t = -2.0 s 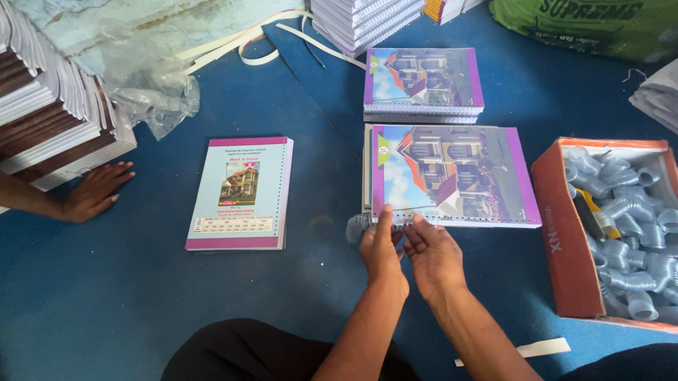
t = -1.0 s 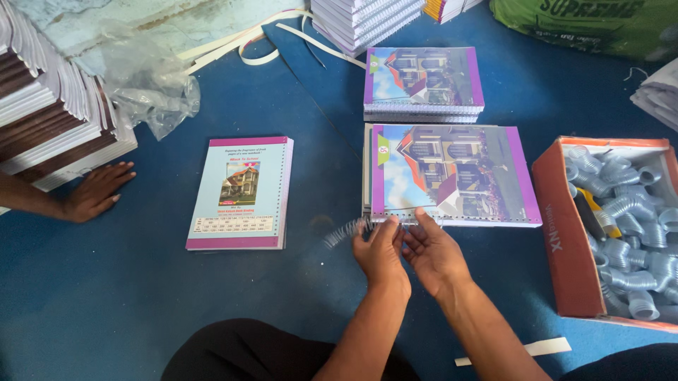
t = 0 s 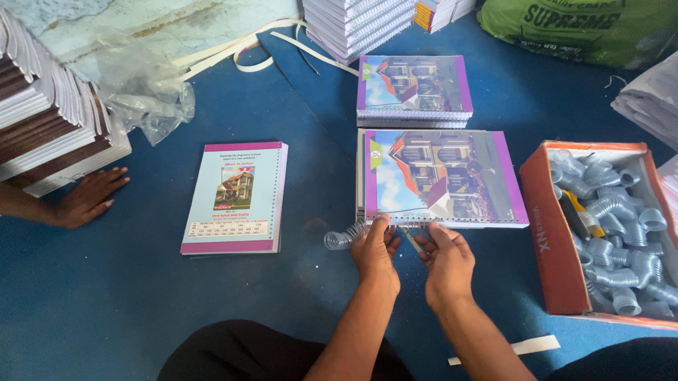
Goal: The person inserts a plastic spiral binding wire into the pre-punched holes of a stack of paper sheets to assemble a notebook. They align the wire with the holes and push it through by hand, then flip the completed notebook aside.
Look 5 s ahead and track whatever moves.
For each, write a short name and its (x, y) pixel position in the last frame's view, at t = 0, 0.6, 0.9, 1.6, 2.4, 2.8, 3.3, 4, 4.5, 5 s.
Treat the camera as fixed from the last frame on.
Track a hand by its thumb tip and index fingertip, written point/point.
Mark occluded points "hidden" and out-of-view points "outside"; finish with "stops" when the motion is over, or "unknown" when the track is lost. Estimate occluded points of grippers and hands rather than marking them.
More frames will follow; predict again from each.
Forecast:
left hand: (386, 217)/(384, 219) (384, 220)/(378, 215) (383, 219)/(368, 212) (392, 221)/(371, 208) (379, 218)/(376, 213) (381, 209)/(390, 222) (384, 214)/(384, 219) (382, 210)/(387, 225) (368, 213)/(379, 215) (382, 213)/(379, 213)
right hand: (436, 226)/(435, 229) (439, 210)/(426, 230) (441, 206)/(423, 223) (420, 212)/(417, 221) (421, 212)/(416, 219) (416, 218)/(420, 215) (422, 214)/(419, 222) (440, 228)/(437, 228) (446, 220)/(434, 225) (446, 209)/(429, 229)

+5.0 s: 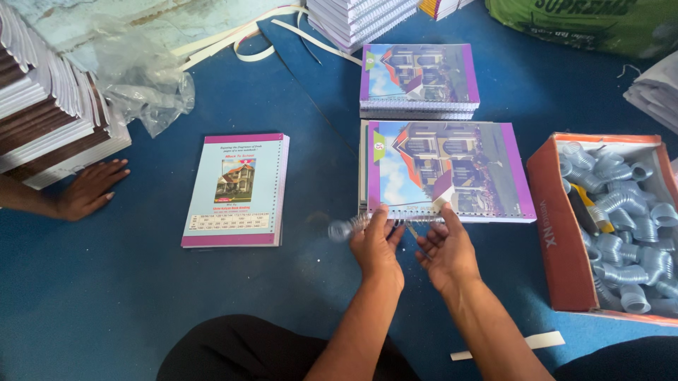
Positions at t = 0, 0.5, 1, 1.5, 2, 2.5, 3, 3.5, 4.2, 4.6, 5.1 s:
left hand: (384, 208)/(380, 208) (388, 204)/(389, 213) (404, 214)/(393, 210) (381, 211)/(378, 207) (385, 206)/(372, 215) (382, 208)/(367, 215) (379, 209)/(373, 213) (385, 212)/(372, 208) (401, 214)/(387, 206) (387, 208)/(392, 212) (384, 207)/(378, 210)
right hand: (449, 204)/(431, 224) (422, 218)/(425, 208) (424, 210)/(424, 210) (425, 209)/(426, 212) (416, 217)/(423, 207) (435, 209)/(421, 213) (449, 210)/(427, 216) (450, 205)/(422, 215) (430, 208)/(421, 213) (418, 213)/(423, 211) (424, 214)/(424, 212)

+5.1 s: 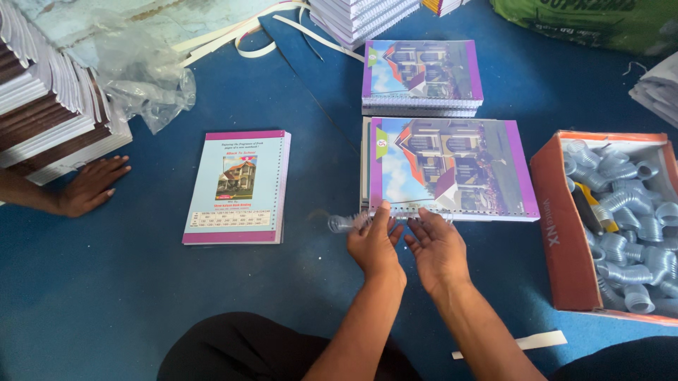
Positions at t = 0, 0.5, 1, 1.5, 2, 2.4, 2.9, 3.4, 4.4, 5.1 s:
right hand: (426, 211)/(426, 209) (429, 206)/(425, 213) (457, 222)/(447, 223) (459, 223)/(451, 223) (458, 210)/(442, 215) (458, 200)/(442, 221) (451, 204)/(438, 209) (435, 208)/(433, 209) (426, 212)/(424, 212) (436, 206)/(427, 207)

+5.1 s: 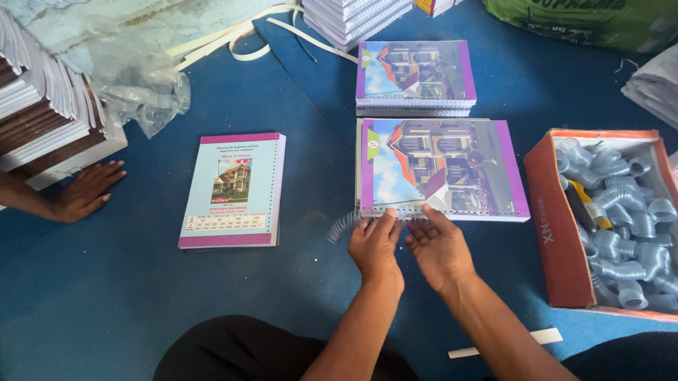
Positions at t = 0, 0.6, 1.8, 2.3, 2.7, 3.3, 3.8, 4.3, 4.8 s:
left hand: (390, 211)/(379, 207) (381, 211)/(377, 208) (381, 204)/(381, 210) (378, 214)/(370, 206) (381, 204)/(373, 211) (402, 210)/(390, 207) (371, 213)/(363, 209) (367, 207)/(358, 212) (379, 204)/(371, 214)
right hand: (429, 208)/(420, 209) (425, 208)/(422, 217) (451, 214)/(443, 218) (453, 204)/(431, 221) (423, 218)/(425, 210) (421, 217)/(427, 209) (427, 206)/(421, 216) (420, 213)/(428, 211) (418, 217)/(411, 216)

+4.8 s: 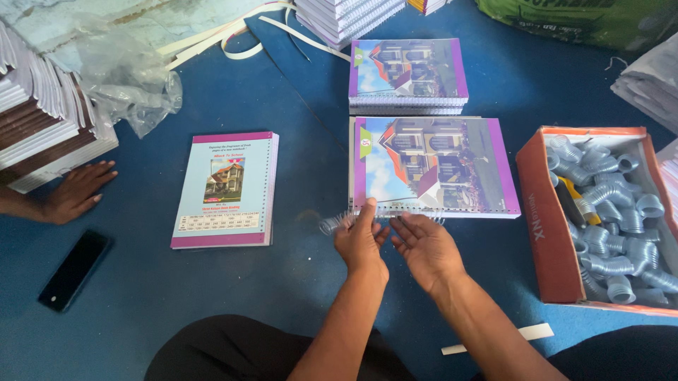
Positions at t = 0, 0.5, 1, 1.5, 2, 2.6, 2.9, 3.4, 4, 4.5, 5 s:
left hand: (372, 201)/(364, 212) (373, 208)/(359, 205) (375, 208)/(356, 207) (375, 204)/(365, 211) (376, 203)/(365, 212) (375, 206)/(364, 208) (393, 213)/(371, 205) (372, 209)/(378, 208) (368, 203)/(351, 215) (378, 212)/(365, 204) (372, 209)/(368, 204)
right hand: (410, 215)/(405, 213) (415, 205)/(404, 219) (420, 207)/(411, 215) (446, 224)/(443, 222) (450, 221)/(446, 221) (451, 202)/(432, 223) (448, 202)/(426, 215) (428, 205)/(422, 211) (420, 210)/(417, 207) (422, 202)/(413, 212) (412, 207)/(409, 209)

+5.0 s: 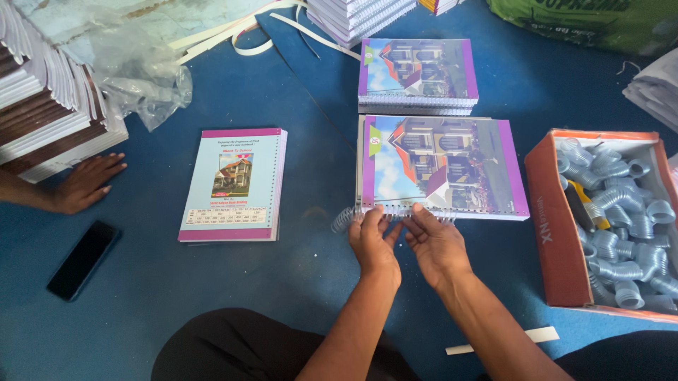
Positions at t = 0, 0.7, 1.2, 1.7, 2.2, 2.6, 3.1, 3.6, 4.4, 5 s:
left hand: (379, 208)/(375, 202) (383, 201)/(379, 204) (401, 205)/(389, 205) (375, 207)/(364, 201) (378, 200)/(364, 206) (377, 201)/(366, 208) (373, 203)/(364, 207) (379, 212)/(359, 203) (403, 213)/(389, 201) (379, 210)/(367, 205)
right hand: (419, 207)/(416, 208) (423, 209)/(422, 208) (428, 214)/(422, 211) (429, 204)/(428, 218) (456, 221)/(448, 221) (454, 226)/(454, 227) (463, 212)/(452, 215) (466, 202)/(445, 219) (439, 207)/(424, 216) (432, 206)/(428, 215)

